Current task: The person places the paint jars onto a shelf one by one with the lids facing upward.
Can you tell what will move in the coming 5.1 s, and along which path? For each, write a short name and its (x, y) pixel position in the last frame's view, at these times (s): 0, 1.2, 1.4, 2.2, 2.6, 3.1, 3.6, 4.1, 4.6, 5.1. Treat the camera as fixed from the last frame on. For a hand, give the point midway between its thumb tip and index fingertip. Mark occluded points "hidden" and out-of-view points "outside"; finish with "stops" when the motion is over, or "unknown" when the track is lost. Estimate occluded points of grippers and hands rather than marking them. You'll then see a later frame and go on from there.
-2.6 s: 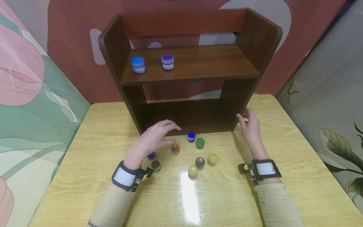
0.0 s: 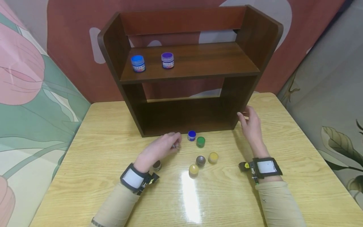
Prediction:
orange-red paint jar: (176, 146) (177, 146) (177, 146) (177, 147) (177, 146) (180, 140) (182, 132) (181, 128) (181, 124) (181, 121)
left hand: (181, 146) (182, 147) (181, 148) (180, 148) (182, 147) (187, 143) (186, 135) (186, 131) (185, 126) (184, 124)

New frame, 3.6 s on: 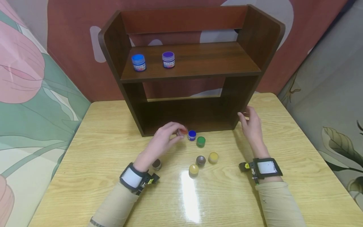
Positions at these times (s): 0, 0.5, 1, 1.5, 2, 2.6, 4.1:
orange-red paint jar: (182, 132) (182, 128) (181, 124) (181, 121) (183, 116) (185, 103) (191, 71)
left hand: (187, 135) (186, 130) (185, 126) (185, 124) (187, 118) (189, 105) (195, 73)

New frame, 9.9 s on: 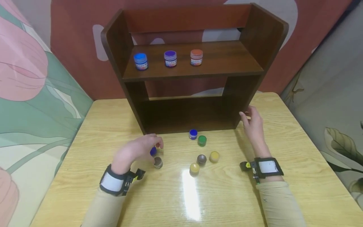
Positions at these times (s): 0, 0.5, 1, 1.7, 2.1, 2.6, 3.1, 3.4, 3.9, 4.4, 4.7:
dark brown paint jar: (158, 163) (160, 160) (168, 149) (171, 140) (171, 140) (171, 134) (172, 131) (172, 130) (171, 128) (171, 127) (174, 125)
left hand: (159, 156) (161, 162) (172, 151) (176, 143) (179, 142) (177, 137) (177, 133) (176, 133) (175, 131) (174, 128) (177, 126)

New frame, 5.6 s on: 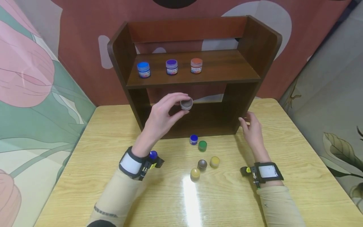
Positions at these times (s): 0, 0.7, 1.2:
dark brown paint jar: (186, 103) (195, 91) (202, 84)
left hand: (189, 105) (198, 91) (206, 86)

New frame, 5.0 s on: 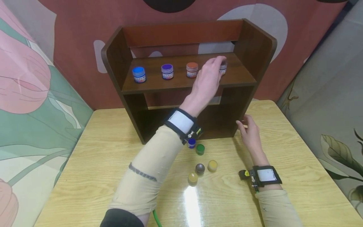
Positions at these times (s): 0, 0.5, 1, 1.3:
left hand: (226, 66) (227, 66) (227, 68) (225, 75)

